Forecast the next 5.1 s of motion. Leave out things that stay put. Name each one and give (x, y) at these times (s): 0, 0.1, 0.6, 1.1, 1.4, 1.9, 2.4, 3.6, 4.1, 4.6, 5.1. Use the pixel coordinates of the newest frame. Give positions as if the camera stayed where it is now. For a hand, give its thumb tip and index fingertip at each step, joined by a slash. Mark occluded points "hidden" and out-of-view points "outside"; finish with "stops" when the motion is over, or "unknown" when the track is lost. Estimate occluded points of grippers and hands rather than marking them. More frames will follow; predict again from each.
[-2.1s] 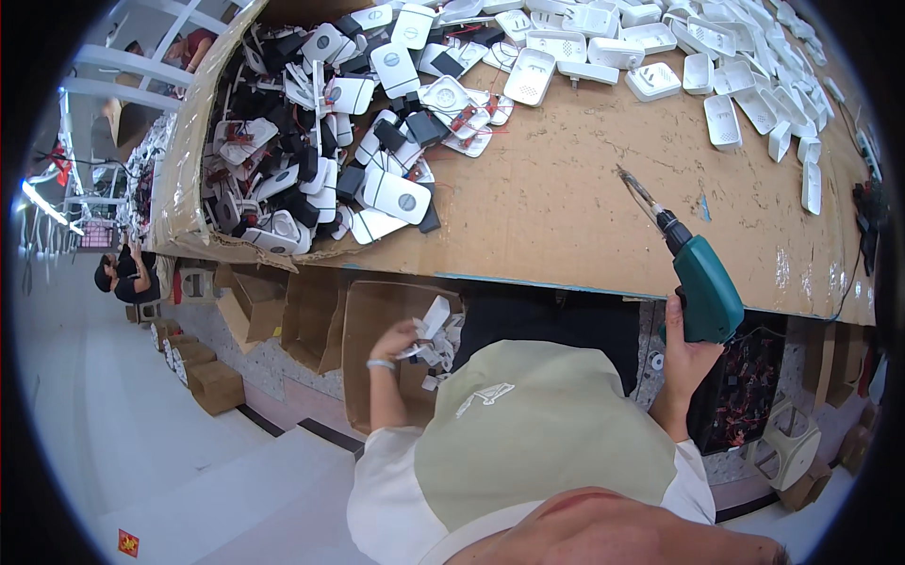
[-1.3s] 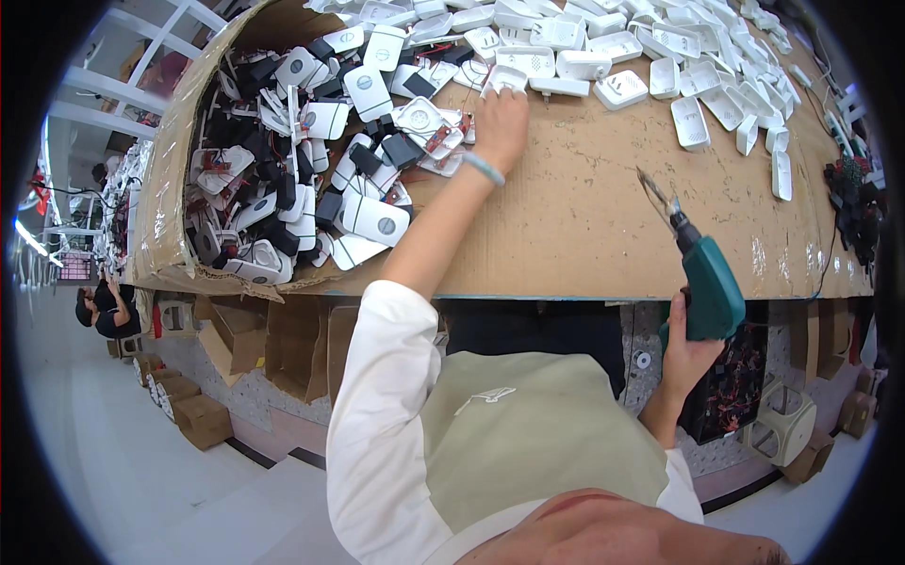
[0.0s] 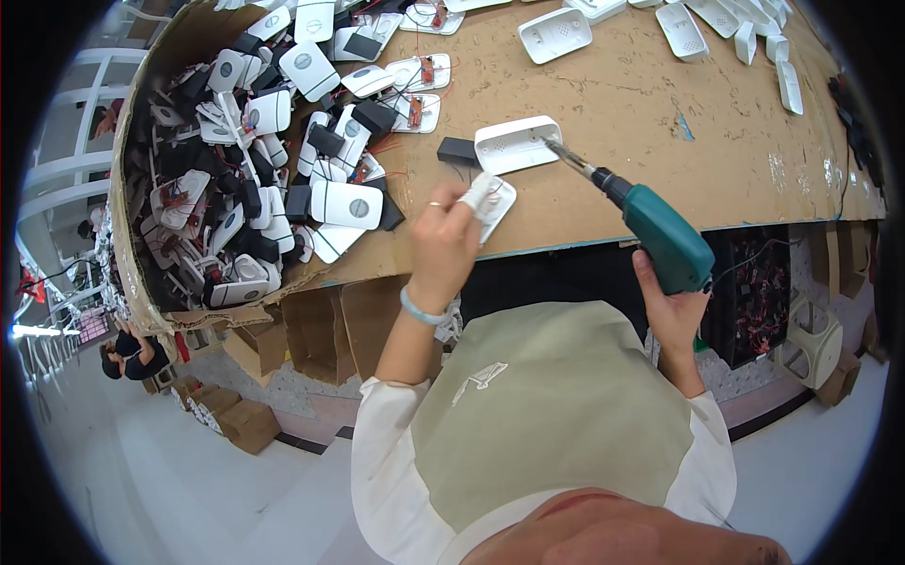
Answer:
green soldering gun: (662, 236) (653, 240) (639, 231) (654, 222) (667, 226) (621, 197) (616, 197) (672, 224) (680, 223) (641, 208) (625, 195)
white plastic back shell: (518, 144) (518, 144) (518, 144) (518, 144) (537, 115) (535, 115) hidden (527, 117) (521, 114) (520, 109) (526, 117)
white cover with circuit board and wires: (489, 205) (504, 213) (535, 204) (567, 181) stops
left hand: (477, 201)/(485, 178) (508, 196)/(514, 176) (529, 166)/(525, 157) (520, 146)/(516, 139) (529, 144)/(525, 141) (530, 142)/(524, 136) unknown
right hand: (638, 250)/(655, 235) (630, 256)/(645, 242) (625, 245)/(638, 237) (634, 241)/(648, 232) (640, 241)/(656, 233) (613, 217)/(631, 203) (612, 216)/(629, 204) (649, 240)/(661, 232) (649, 243)/(668, 225) (626, 227)/(639, 217) (616, 214)/(635, 200)

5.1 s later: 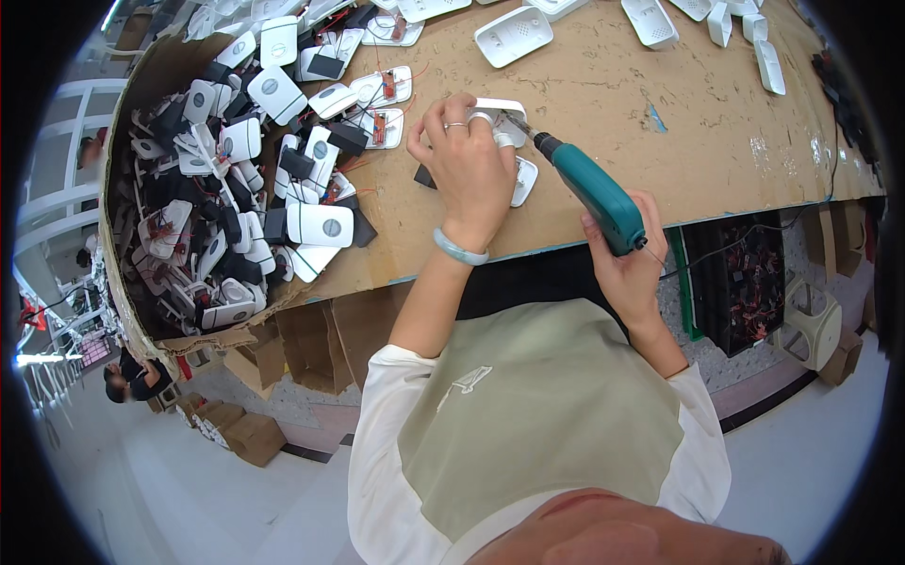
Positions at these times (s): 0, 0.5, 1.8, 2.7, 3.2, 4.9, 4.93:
green soldering gun: (595, 195) (589, 194) (636, 224) (681, 211) (701, 203) (741, 158) (743, 165)
white plastic back shell: (488, 123) (491, 122) (491, 122) (387, 329) hidden hidden hidden
white cover with circuit board and wires: (518, 178) (518, 178) (518, 178) (417, 358) hidden hidden hidden
white cover with circuit board and wires: (382, 88) (382, 88) (382, 88) (382, 88) (382, 88) (432, 215) (439, 210)
left hand: (495, 143)/(484, 131) (499, 144)/(490, 133) (501, 143)/(490, 134) (385, 330)/(394, 314) (439, 325)/(443, 321) (478, 202)/(470, 197) (494, 205)/(487, 202)
right hand: (586, 215)/(605, 199) (589, 218)/(603, 199) (613, 242)/(629, 231) (647, 233)/(658, 217) (665, 220)/(675, 209) (695, 188)/(708, 170) (696, 190)/(709, 172)

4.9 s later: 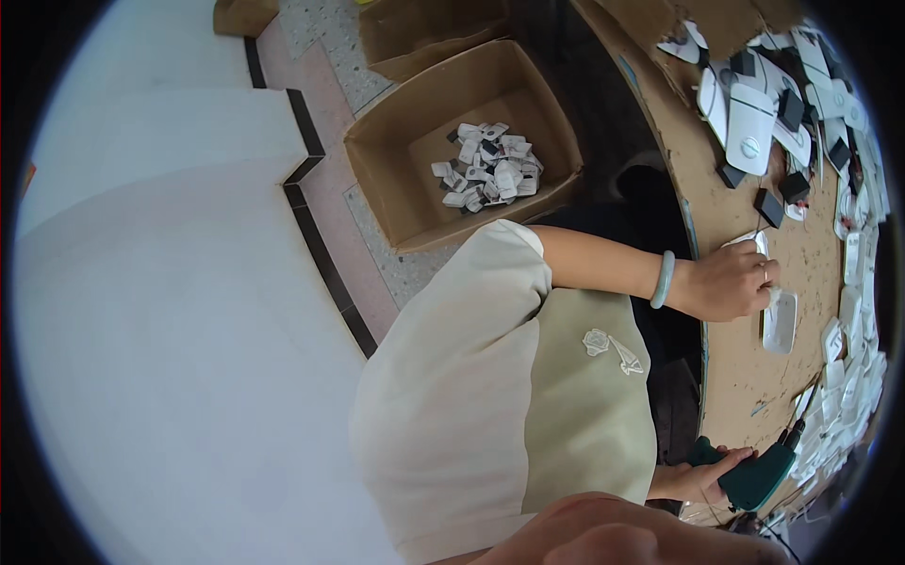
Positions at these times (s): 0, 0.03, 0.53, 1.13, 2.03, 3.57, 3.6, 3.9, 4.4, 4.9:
green soldering gun: (761, 475) (758, 476) (694, 437) (721, 375) (723, 364) (720, 383) (720, 383) (722, 379) (723, 386) (716, 410)
white cover with circuit board and wires: (748, 250) (747, 252) (768, 293) (747, 298) (747, 297) (747, 297) (747, 297) (747, 297) (747, 297) (756, 298)
left hand: (755, 295)/(758, 287) (748, 304)/(749, 296) (752, 308)/(767, 310) (762, 278)/(768, 268) (759, 276)/(766, 268) (758, 272)/(766, 266) (758, 272)/(766, 265) (759, 272)/(766, 264) (754, 276)/(766, 269) (752, 311)/(771, 300)
right hand: (746, 448)/(750, 451) (746, 449)/(750, 452) (686, 415)/(696, 424) (709, 372)/(719, 382) (709, 366)/(722, 374) (711, 378)/(717, 386) (711, 378)/(717, 386) (712, 376)/(719, 384) (715, 380)/(719, 387) (712, 396)/(716, 402)

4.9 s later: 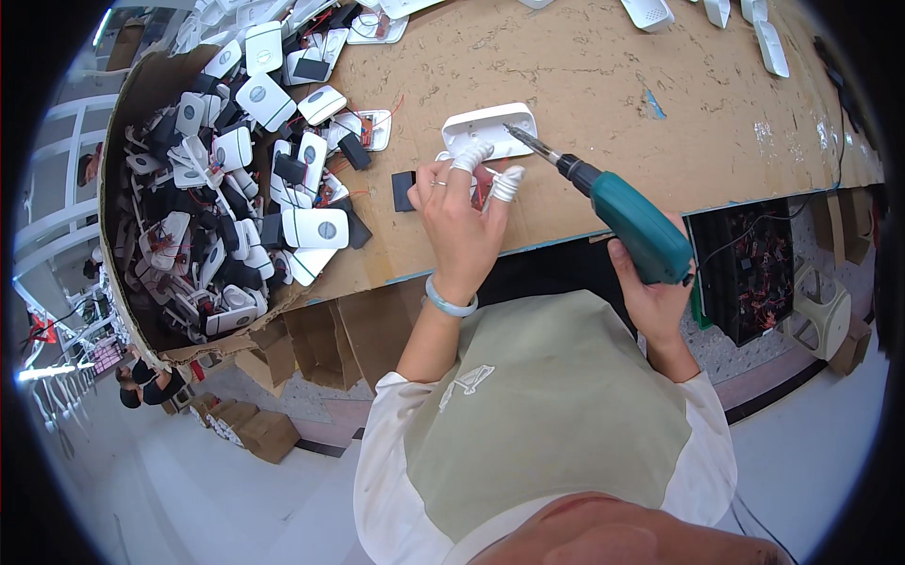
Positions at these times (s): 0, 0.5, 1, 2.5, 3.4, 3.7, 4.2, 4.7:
green soldering gun: (638, 226) (603, 216) (578, 204) (608, 211) (614, 212) (608, 206) (588, 193) (585, 190)
left hand: (507, 177)/(488, 150) (469, 168)/(455, 154) (471, 168)/(460, 157) (471, 169)/(460, 157) (468, 158)/(457, 143) (464, 153)/(454, 140) (472, 155)/(460, 145) (474, 157)/(462, 147)
right hand: (611, 241)/(626, 227) (593, 236)/(609, 222) (576, 223)/(589, 209) (592, 230)/(605, 217) (595, 230)/(609, 217) (591, 226)/(605, 213) (580, 212)/(596, 199) (576, 211)/(593, 195)

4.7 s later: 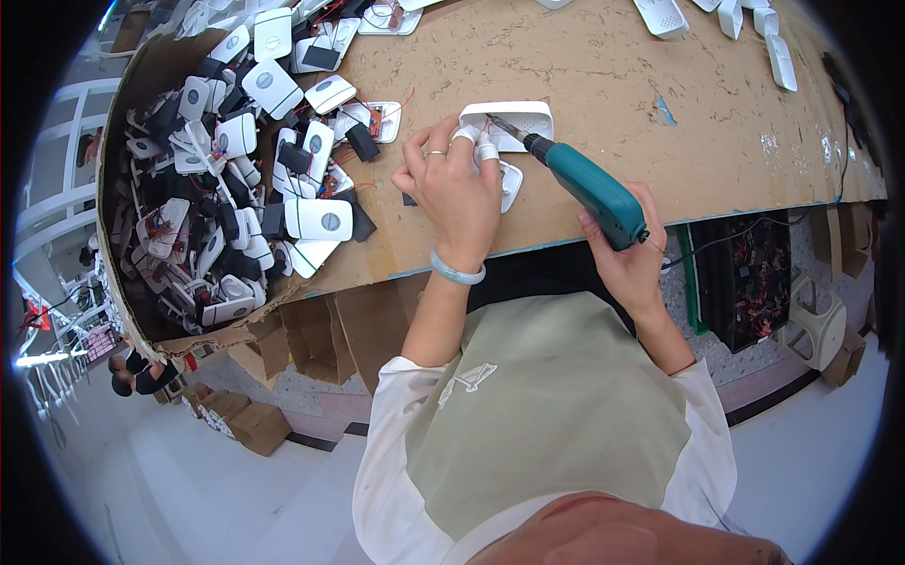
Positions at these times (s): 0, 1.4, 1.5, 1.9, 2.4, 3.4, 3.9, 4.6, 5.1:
green soldering gun: (594, 192) (618, 207) (623, 210) (597, 192) (588, 192) (654, 223) (711, 217) (726, 192) (749, 195)
white plastic back shell: (506, 127) (507, 126) (507, 126) (507, 126) (508, 126) (506, 126) (409, 304) hidden hidden
white cover with circuit board and wires: (502, 182) (502, 182) (502, 182) (502, 182) (502, 182) (502, 182) (423, 336) hidden hidden
left hand: (484, 153)/(473, 143) (484, 151)/(472, 139) (483, 151)/(472, 140) (484, 147)/(471, 132) (484, 146)/(470, 129) (484, 141)/(473, 133) (404, 311)/(414, 301) (441, 293)/(439, 286) (385, 13)/outside
right hand: (584, 212)/(602, 197) (600, 227)/(614, 214) (603, 231)/(616, 217) (590, 214)/(607, 196) (586, 214)/(602, 198) (623, 246)/(642, 226) (671, 234)/(690, 218) (687, 211)/(698, 198) (720, 204)/(723, 195)

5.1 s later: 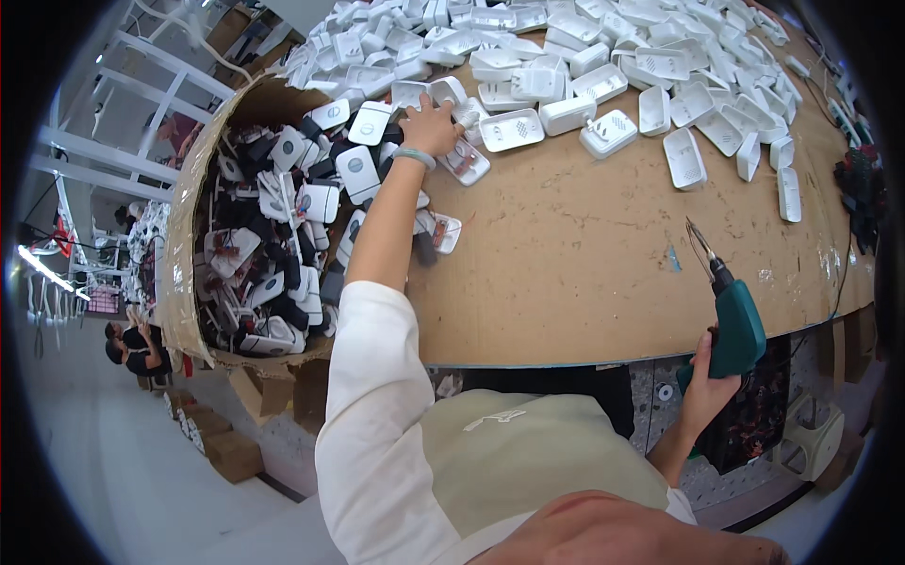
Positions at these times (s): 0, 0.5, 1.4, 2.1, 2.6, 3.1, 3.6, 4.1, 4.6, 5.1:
green soldering gun: (735, 325) (729, 328) (741, 346) (720, 335) (717, 347) (712, 348) (712, 345) (701, 348) (699, 354) (647, 397)
white plastic back shell: (511, 130) (511, 130) (573, 297) (560, 308) stops
white shell with plug prongs: (450, 95) (459, 159) (501, 261) stops
white shell with plug prongs: (471, 116) (488, 164) stops
white cover with circuit board and wires: hidden hidden hidden (358, 285) (435, 314) (440, 306) (439, 297) (459, 295) (453, 298) (505, 331)
left hand: (460, 128)/(446, 107) (468, 186)/(439, 159) (554, 314)/(563, 294) (346, 289)/(326, 267) (429, 327)/(419, 305) (434, 306)/(429, 307) (437, 305)/(424, 303) (451, 294)/(441, 284) (451, 298)/(453, 288) (527, 328)/(523, 319)
right hand: (708, 335)/(713, 327) (696, 339)/(706, 327) (705, 351)/(718, 337) (683, 347)/(699, 329) (676, 357)/(696, 339) (670, 360)/(689, 341) (670, 358)/(691, 339) (658, 360)/(678, 343) (655, 367)/(677, 349) (622, 404)/(638, 393)

